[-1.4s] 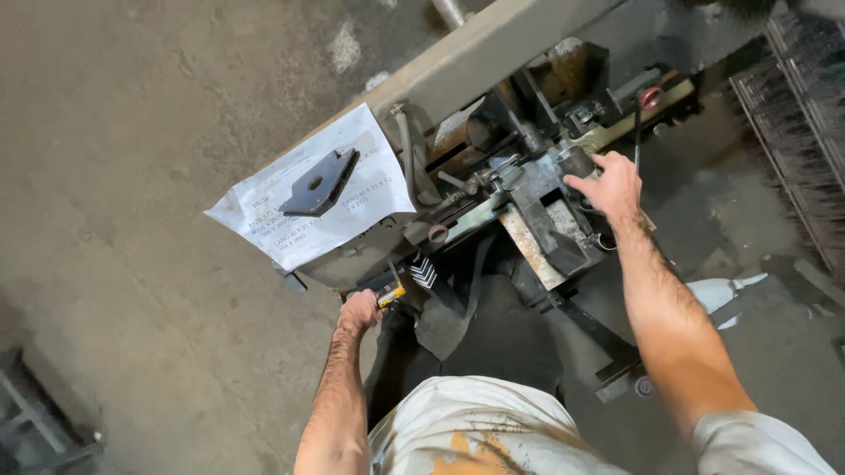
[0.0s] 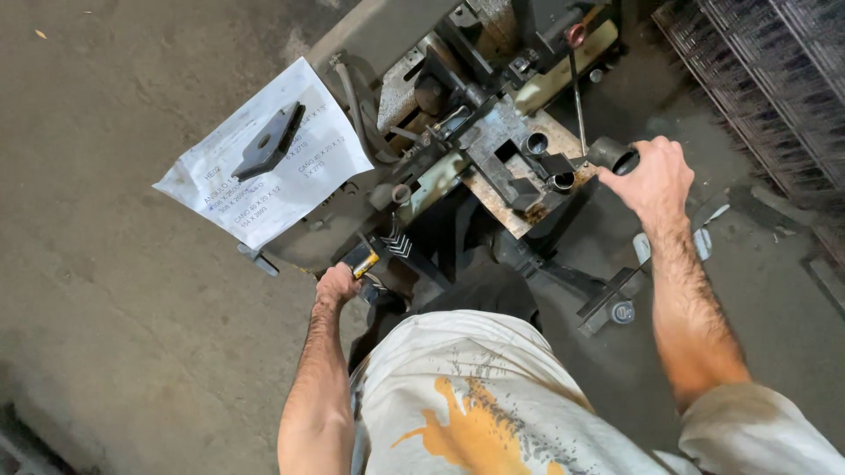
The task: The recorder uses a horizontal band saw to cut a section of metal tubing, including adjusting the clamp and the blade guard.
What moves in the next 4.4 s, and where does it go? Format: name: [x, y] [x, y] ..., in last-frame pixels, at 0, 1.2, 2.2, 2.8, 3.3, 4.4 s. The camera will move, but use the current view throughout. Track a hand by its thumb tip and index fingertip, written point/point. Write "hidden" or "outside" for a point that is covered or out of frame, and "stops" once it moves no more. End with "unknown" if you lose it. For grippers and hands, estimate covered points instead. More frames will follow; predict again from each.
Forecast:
short cut piece of steel tube: [613, 156] [573, 185] [538, 226] stops
band saw arm with yellow handle: [350, 145] [342, 156] [341, 208] [326, 198] [325, 199] [286, 205]
left hand: [361, 282]/[350, 275] [357, 289]/[344, 284] [388, 314]/[371, 304] [392, 318]/[365, 292] [390, 321]/[364, 302] [336, 281]/[331, 267]
right hand: [600, 176]/[633, 153] [556, 199]/[586, 182] [389, 308]/[381, 273] [372, 301]/[373, 275] [370, 309]/[371, 285] [327, 319]/[317, 306]

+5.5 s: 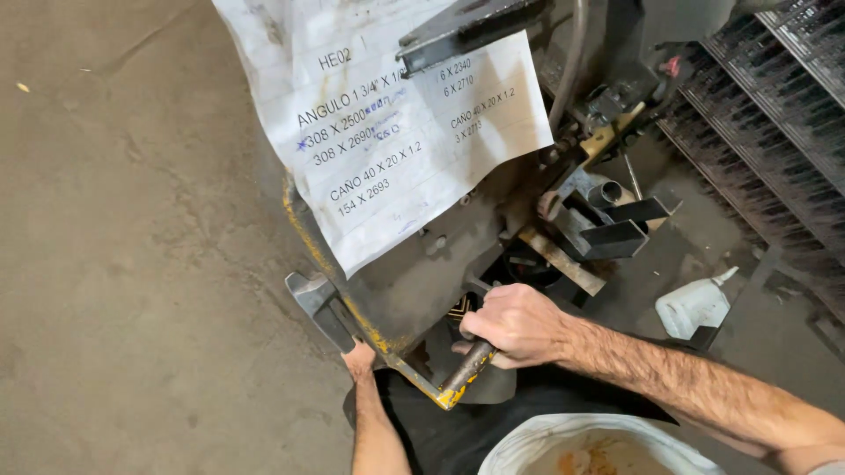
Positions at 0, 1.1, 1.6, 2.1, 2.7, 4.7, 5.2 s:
band saw arm with yellow handle: [456, 172] hidden hidden outside outside hidden hidden
long steel tube with square end plate: hidden [474, 112] [474, 112] [474, 112] [474, 112] hidden [404, 93]
vise handwheel with crank: hidden [346, 318] [346, 318] [346, 318] [346, 318] [333, 336] [348, 340]

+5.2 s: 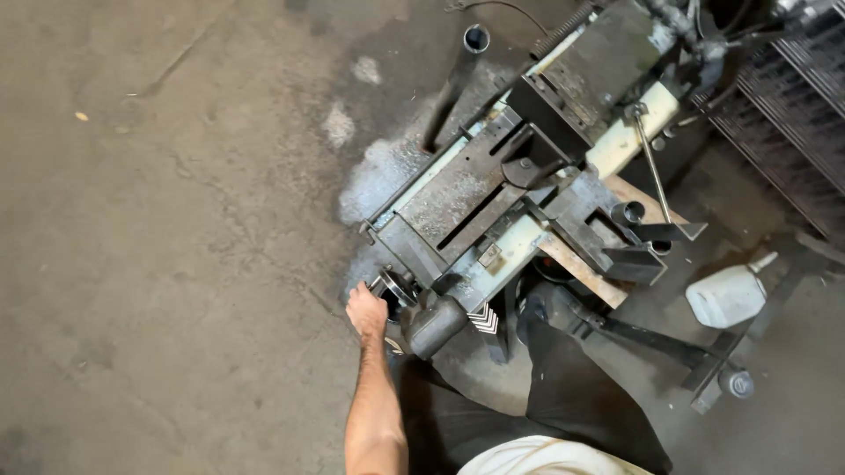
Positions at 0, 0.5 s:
vise handwheel with crank: [395, 288] [387, 307]
left hand: [375, 297]/[364, 286] [422, 243]/[419, 219]

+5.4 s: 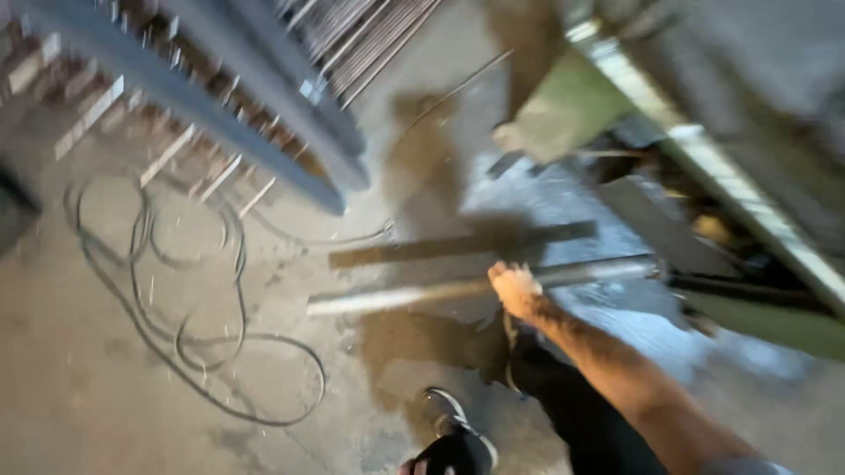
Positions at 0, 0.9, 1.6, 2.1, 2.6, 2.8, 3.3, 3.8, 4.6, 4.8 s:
long steel tube with square end plate: [482, 285] outside outside outside [824, 261] [756, 248] outside [826, 163] [748, 172] [731, 170]
left hand: [445, 457]/[416, 447] outside outside outside [824, 204]/[809, 177] [762, 190]/[755, 176] [745, 186]/[748, 176] [719, 197]/[702, 126] [760, 181]/[694, 101] [742, 184]/[683, 95]
right hand: [504, 295]/[496, 277] outside outside outside outside outside outside outside outside outside

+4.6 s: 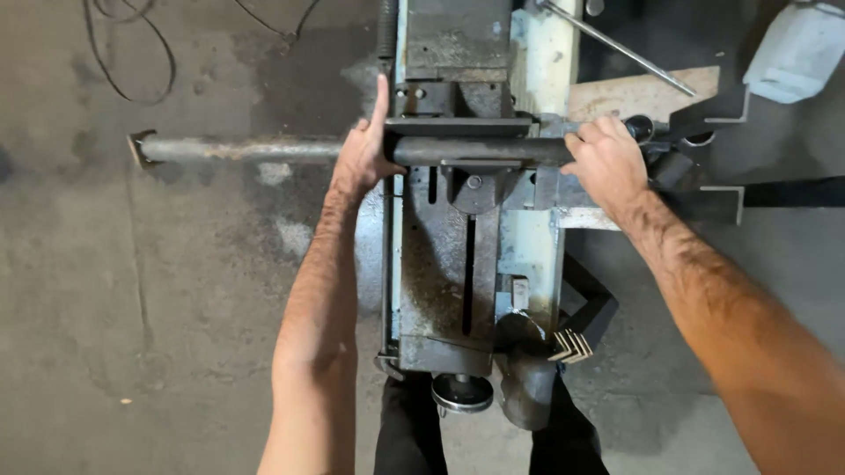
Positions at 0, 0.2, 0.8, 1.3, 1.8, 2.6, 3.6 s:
long steel tube with square end plate: [376, 149] [377, 144] [370, 144] [360, 134] [349, 139] [449, 121] [407, 125]
vise handwheel with crank: [462, 393] [462, 393] [462, 393] [462, 393] [457, 373] [453, 369] [469, 363]
left hand: [406, 173]/[378, 74] [403, 169]/[395, 71] [394, 165]/[390, 128] [381, 155]/[361, 104] [440, 385]/[456, 384] [448, 378]/[441, 376] [498, 359]/[490, 351]
right hand: [568, 176]/[577, 145] [566, 173]/[571, 141] [563, 163]/[563, 127] [551, 150]/[550, 114] [534, 149]/[529, 119] [536, 137]/[534, 101] [542, 135]/[537, 97]

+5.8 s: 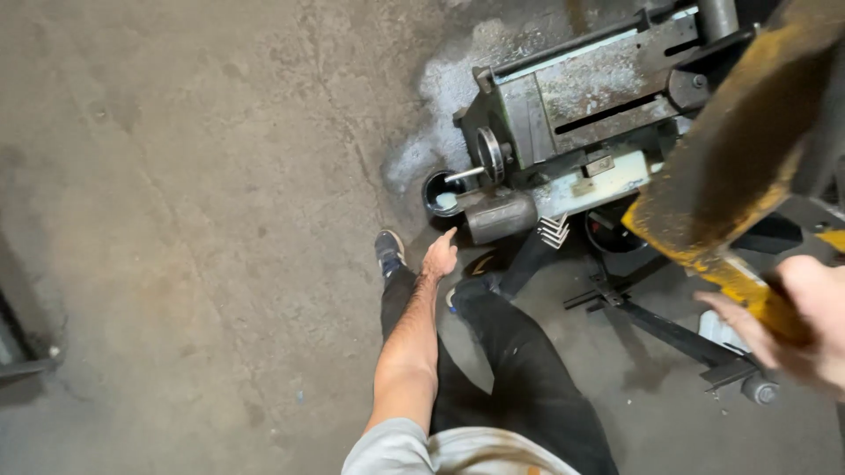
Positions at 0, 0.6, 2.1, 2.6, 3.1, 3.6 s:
band saw arm with yellow handle: [739, 145] [715, 87] [793, 31] [664, 26] [653, 7] [656, 19]
left hand: [453, 247]/[452, 228] [448, 235]/[446, 211] [543, 306]/[545, 274] [552, 265]/[510, 245] [558, 252]/[515, 234] [559, 255]/[517, 235]
right hand: [724, 291]/[787, 290] [554, 287]/[603, 283] [566, 298]/[571, 294] [747, 356]/[762, 338] [723, 352]/[734, 343] [791, 305]/[795, 296]

